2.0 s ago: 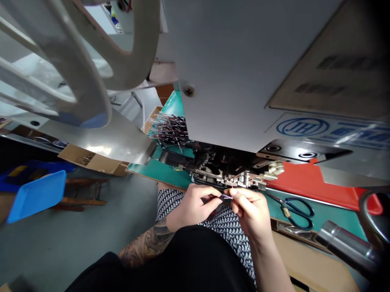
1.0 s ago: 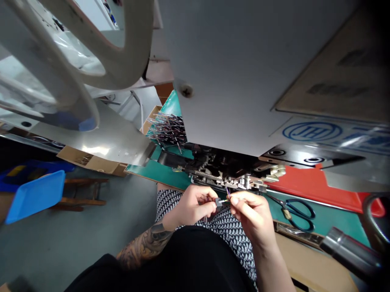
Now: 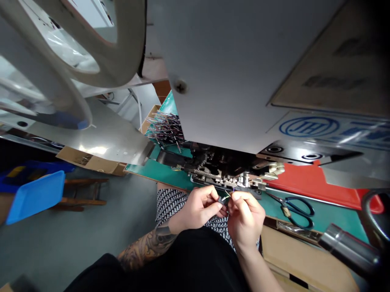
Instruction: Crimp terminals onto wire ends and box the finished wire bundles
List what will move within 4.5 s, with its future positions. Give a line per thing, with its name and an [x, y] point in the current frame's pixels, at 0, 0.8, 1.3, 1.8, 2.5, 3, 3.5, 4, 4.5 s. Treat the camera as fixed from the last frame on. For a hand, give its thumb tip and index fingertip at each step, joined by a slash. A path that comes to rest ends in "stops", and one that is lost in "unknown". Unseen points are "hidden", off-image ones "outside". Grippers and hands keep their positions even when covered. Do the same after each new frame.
short black multi-wire cable: [221, 200] [221, 199] [222, 192] [221, 191] [216, 195] [220, 195] [221, 190] [218, 190] [220, 193]
left hand: [225, 205]/[217, 206] [224, 208]/[216, 205] [217, 196]/[220, 199] [215, 194]/[218, 195] [215, 198]/[215, 200] [217, 197]/[217, 200] [216, 191]/[219, 193] [213, 191]/[216, 194] [220, 197]/[219, 200]
right hand: [234, 193]/[231, 199] [234, 194]/[231, 200] [233, 188]/[232, 197] [232, 184]/[231, 201] [228, 189]/[221, 196] [232, 190]/[228, 195] [232, 185]/[231, 202] [230, 184]/[227, 199] [232, 188]/[233, 189]

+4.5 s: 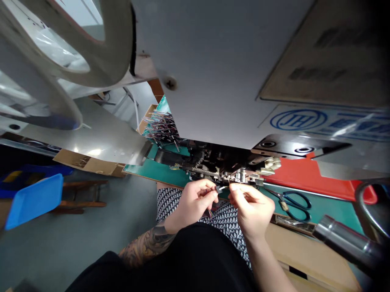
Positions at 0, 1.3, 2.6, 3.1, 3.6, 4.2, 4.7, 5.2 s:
short black multi-wire cable: [218, 190] [220, 199] [253, 232] [238, 222] [228, 219] [205, 208] [214, 208] [219, 216]
left hand: [219, 194]/[217, 197] [216, 202]/[215, 204] [255, 246]/[248, 237] [241, 234]/[233, 229] [238, 229]/[231, 222] [210, 214]/[210, 214] [219, 213]/[219, 215] [223, 222]/[226, 222]
right hand: [231, 184]/[231, 186] [233, 196]/[230, 195] [264, 222]/[250, 224] [248, 230]/[246, 231] [232, 234]/[224, 233] [213, 216]/[214, 225] [220, 214]/[221, 223] [223, 225]/[224, 227]

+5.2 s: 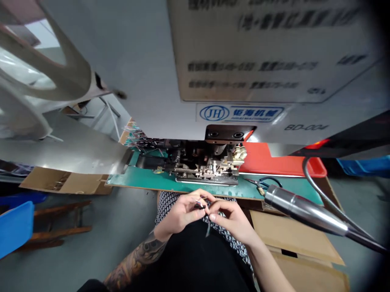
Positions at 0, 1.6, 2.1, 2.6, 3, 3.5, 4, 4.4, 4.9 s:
short black multi-wire cable: hidden hidden hidden [141, 166] [169, 195] [204, 193] [207, 186] [205, 184] [205, 184]
left hand: [207, 213]/[210, 213] [149, 175]/[148, 172] unknown

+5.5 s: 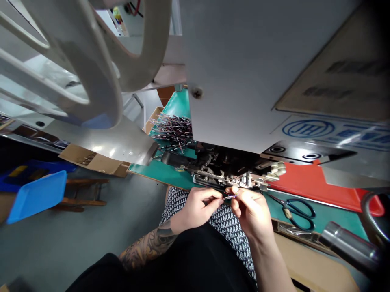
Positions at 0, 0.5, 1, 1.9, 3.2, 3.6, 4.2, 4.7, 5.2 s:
short black multi-wire cable: [226, 198] [224, 200] [226, 199] [224, 203] [225, 199] [222, 199] [223, 193] [222, 196] [223, 191]
left hand: [223, 200]/[223, 205] [223, 207]/[219, 208] [228, 206]/[221, 205] [224, 213]/[221, 211] [221, 201]/[222, 205] [217, 200]/[217, 206] [218, 196]/[213, 203] [217, 199]/[217, 204] [217, 193]/[215, 199]
right hand: [233, 187]/[231, 202] [231, 197]/[230, 196] [233, 196]/[233, 199] [230, 200]/[230, 201] [232, 189]/[223, 189] [232, 197]/[231, 202] [234, 186]/[230, 196] [229, 189]/[225, 197] [234, 187]/[229, 188]

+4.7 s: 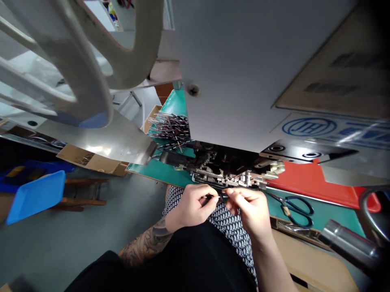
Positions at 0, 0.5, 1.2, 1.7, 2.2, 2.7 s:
left hand: [216, 197]/[216, 203] [216, 192]/[214, 198] [216, 190]/[215, 196] [217, 195]/[217, 202] [221, 191]/[222, 196] [217, 190]/[218, 196]
right hand: [229, 188]/[225, 196] [233, 185]/[228, 187] [231, 183]/[228, 198] [231, 193]/[232, 197] [237, 186]/[238, 191] [234, 184]/[233, 190]

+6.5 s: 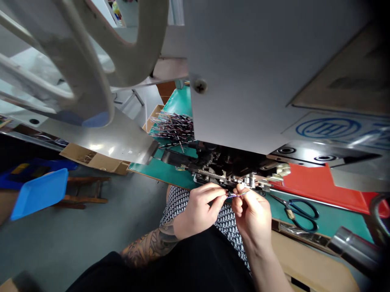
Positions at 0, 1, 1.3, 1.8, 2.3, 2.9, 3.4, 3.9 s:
left hand: [224, 194]/[230, 197] [221, 201]/[225, 207] [222, 195]/[227, 200] [220, 192]/[226, 194] [218, 196]/[221, 203] [221, 192]/[224, 195] [219, 195]/[221, 201] [221, 198]/[220, 205]
right hand: [238, 184]/[236, 199] [238, 195]/[236, 200] [238, 187]/[239, 203] [236, 185]/[235, 197] [234, 192]/[228, 192] [237, 184]/[233, 202] [233, 190]/[229, 191] [237, 194]/[235, 199]

